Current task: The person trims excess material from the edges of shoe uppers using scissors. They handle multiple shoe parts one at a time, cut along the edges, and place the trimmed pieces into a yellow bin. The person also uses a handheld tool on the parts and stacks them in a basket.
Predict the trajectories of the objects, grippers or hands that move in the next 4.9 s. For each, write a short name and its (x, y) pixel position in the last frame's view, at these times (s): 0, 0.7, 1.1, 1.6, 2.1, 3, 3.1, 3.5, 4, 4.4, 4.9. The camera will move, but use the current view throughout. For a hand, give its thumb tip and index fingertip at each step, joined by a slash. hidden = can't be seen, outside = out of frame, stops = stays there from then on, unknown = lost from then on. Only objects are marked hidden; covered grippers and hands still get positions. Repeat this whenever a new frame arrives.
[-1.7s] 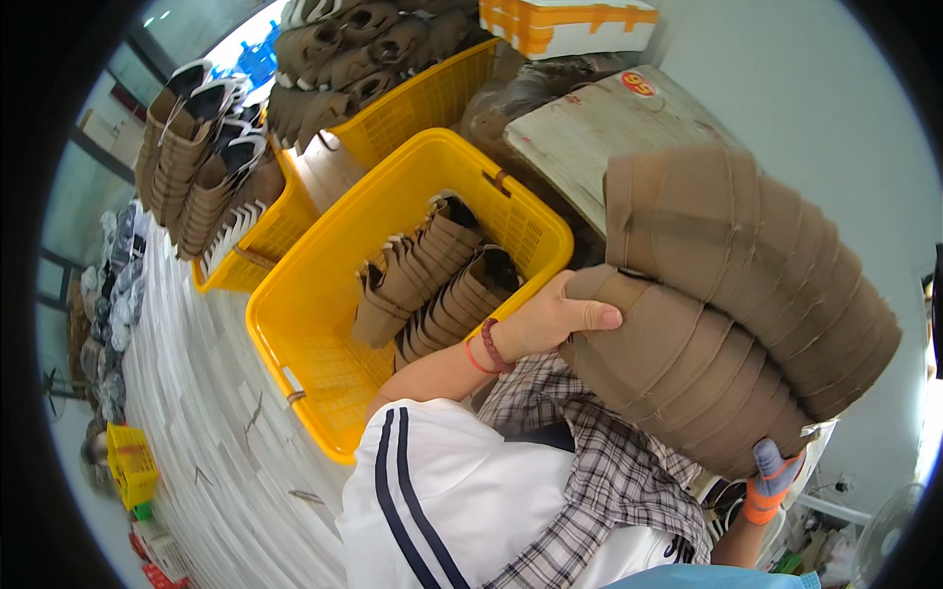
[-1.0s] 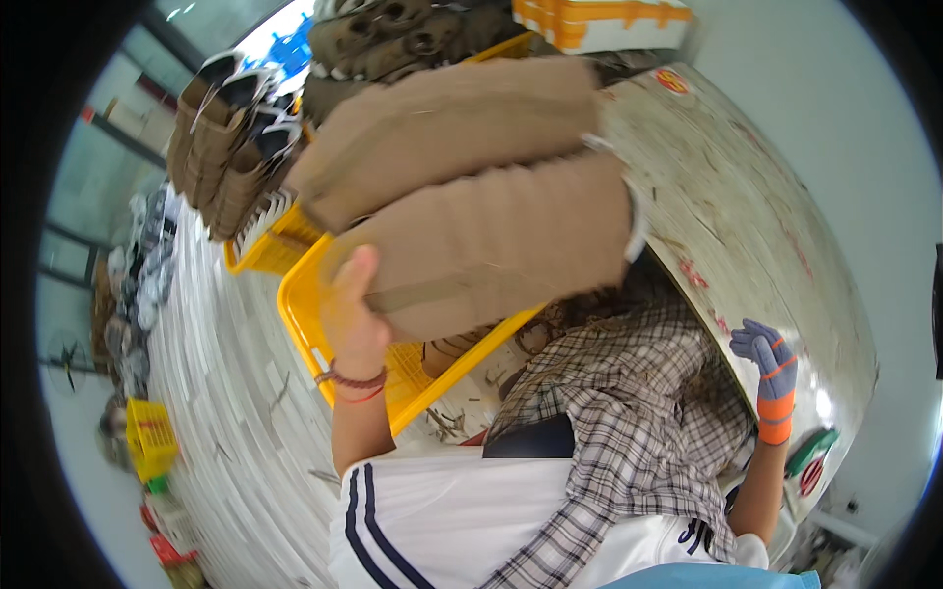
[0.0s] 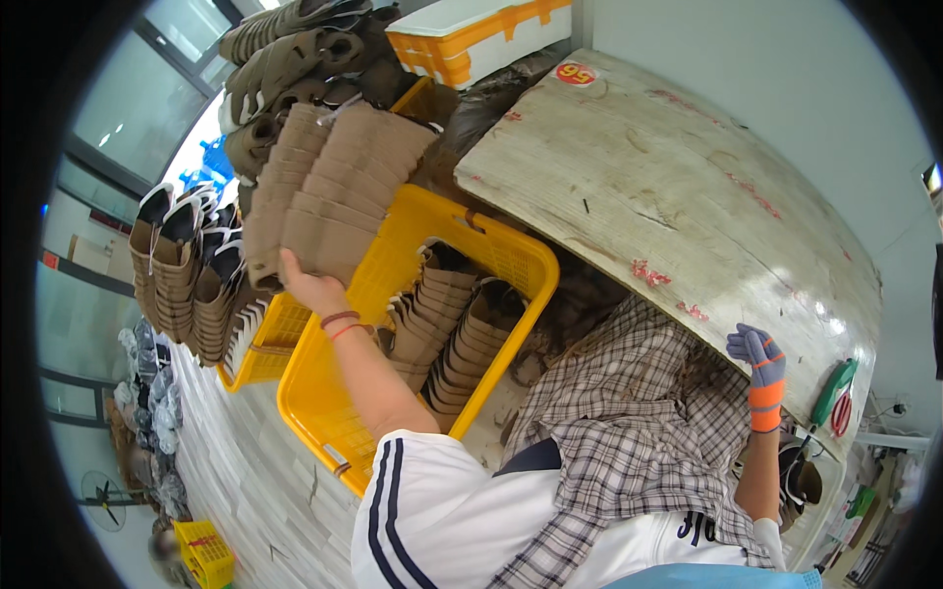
tied bundle of brown shoe uppers: (327, 191) (372, 202) (383, 209) (377, 197) (371, 204) (368, 218) (374, 219) (381, 226) (373, 213) (374, 201) (377, 183)
left hand: (291, 252)/(297, 241) (340, 236)/(346, 233) (354, 282)/(362, 283) (320, 245)/(323, 251) (301, 241)/(304, 242) (336, 292)/(335, 292) (348, 298)/(345, 302) (342, 306)/(340, 315) (319, 289)/(315, 283) (317, 271)/(316, 263) (291, 198)/(291, 201)
right hand: (753, 334)/(740, 328) (733, 349)/(721, 346) (727, 352)/(716, 351) (725, 362)/(714, 361) (722, 359)/(712, 358) (720, 370)/(711, 368) (715, 372)/(707, 371) (721, 377)/(714, 376) (718, 377)/(711, 375) (717, 374)/(710, 373) (706, 379)/(701, 377)

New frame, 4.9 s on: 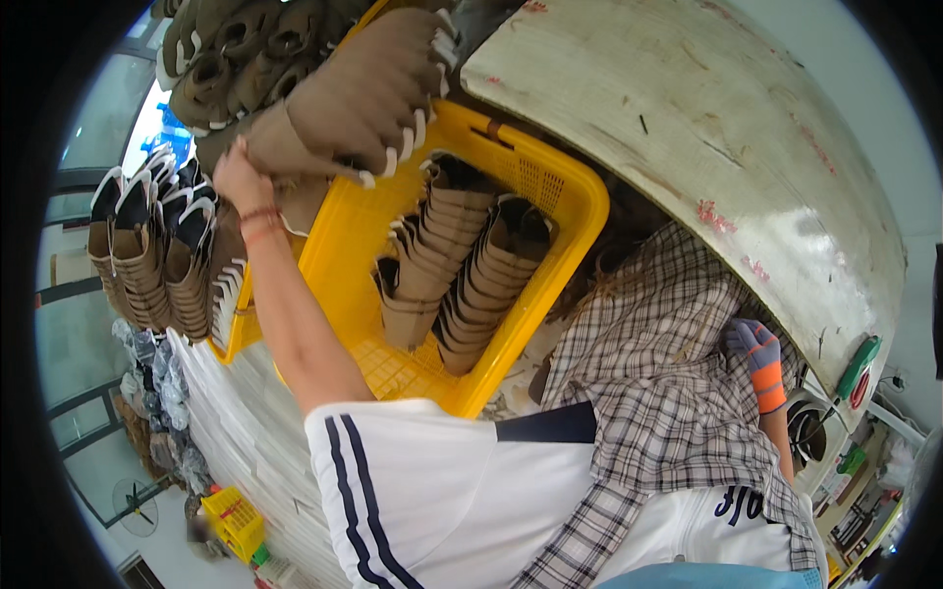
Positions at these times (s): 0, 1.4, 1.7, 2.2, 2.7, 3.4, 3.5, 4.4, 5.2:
tied bundle of brown shoe uppers: (354, 100) (370, 138) (369, 135) (369, 124) (372, 121) hidden hidden hidden hidden
short stack of brown shoe uppers: hidden hidden hidden hidden hidden (825, 463) (825, 463) (810, 460) (824, 485)
left hand: (247, 143)/(249, 146) (351, 219)/(356, 223) (322, 215)/(329, 214) (309, 223)/(312, 228) (319, 185)/(324, 175) (782, 383)/(784, 388) (774, 394)/(778, 400) (741, 389)/(751, 404) (804, 449)/(819, 468)
right hand: (741, 326)/(734, 322) (725, 338)/(720, 333) (745, 330)/(738, 324) (750, 335)/(743, 329) (795, 389)/(794, 383) (687, 474)/(676, 481) (706, 477)/(701, 482) (782, 454)/(778, 458) (795, 481)/(801, 476)

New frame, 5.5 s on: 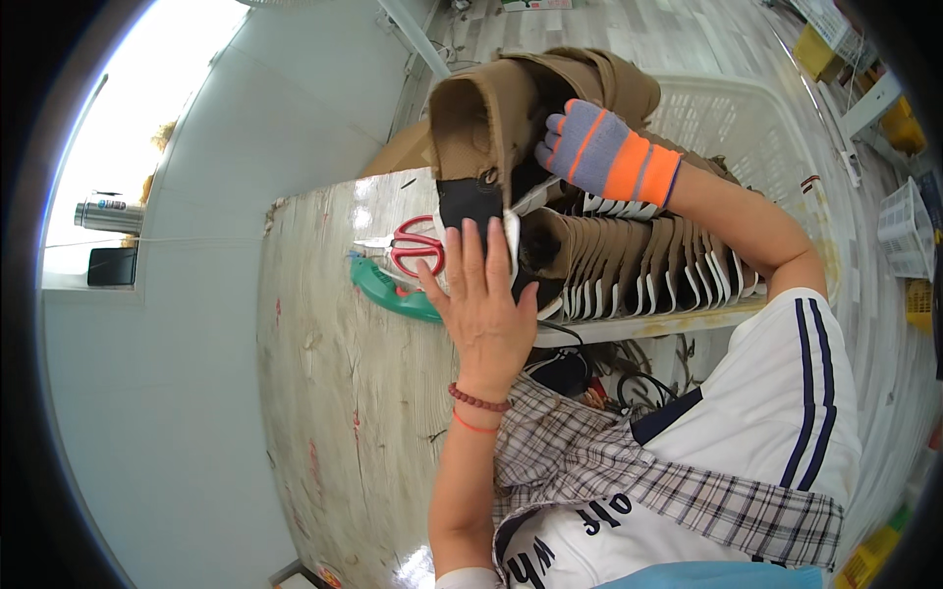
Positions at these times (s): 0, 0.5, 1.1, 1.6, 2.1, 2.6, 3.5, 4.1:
short stack of brown shoe uppers: (516, 140) (277, 332) (268, 368) (268, 372) (281, 376) stops
longer stack of brown shoe uppers: (687, 175) (687, 175) (673, 170) (663, 172) (670, 156) (669, 169) (669, 174) (542, 111)
left hand: (526, 286)/(494, 225) (343, 437)/(304, 454) (381, 429)/(347, 426) (378, 434)/(347, 431) (381, 435)/(350, 431) (380, 431)/(350, 428) (385, 430)/(356, 423) (390, 420)/(362, 410)
right hand: (563, 162)/(561, 156) (333, 307)/(322, 300) (620, 201)/(603, 190) (638, 207)/(628, 200) (656, 169)/(652, 167) (641, 177)/(647, 155) (659, 191)/(672, 196) (612, 135)/(614, 120)

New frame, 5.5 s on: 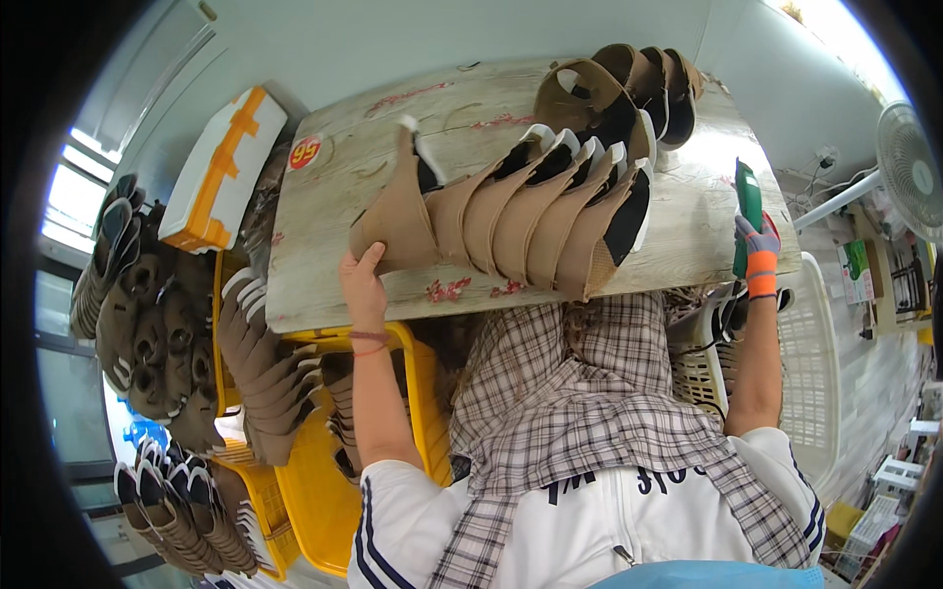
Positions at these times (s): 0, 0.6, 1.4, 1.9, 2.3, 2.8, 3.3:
single brown shoe upper: (398, 209) (397, 185) (486, 176) (527, 158) (537, 133) (530, 121) (541, 128)
green electric scissors: (748, 206) (716, 261) (699, 325) (708, 326) (698, 283) (709, 269) (725, 246)
left hand: (375, 244)/(374, 227) (277, 211)/(292, 178) (365, 164)/(391, 140) (397, 166)/(434, 129) (495, 211)/(487, 144) (554, 223)/(551, 200) (552, 253)/(555, 239)
right hand: (738, 220)/(744, 213) (691, 283)/(717, 245) (662, 337)/(696, 287) (654, 336)/(690, 281) (644, 304)/(676, 253) (651, 291)/(679, 247) (668, 274)/(678, 236)

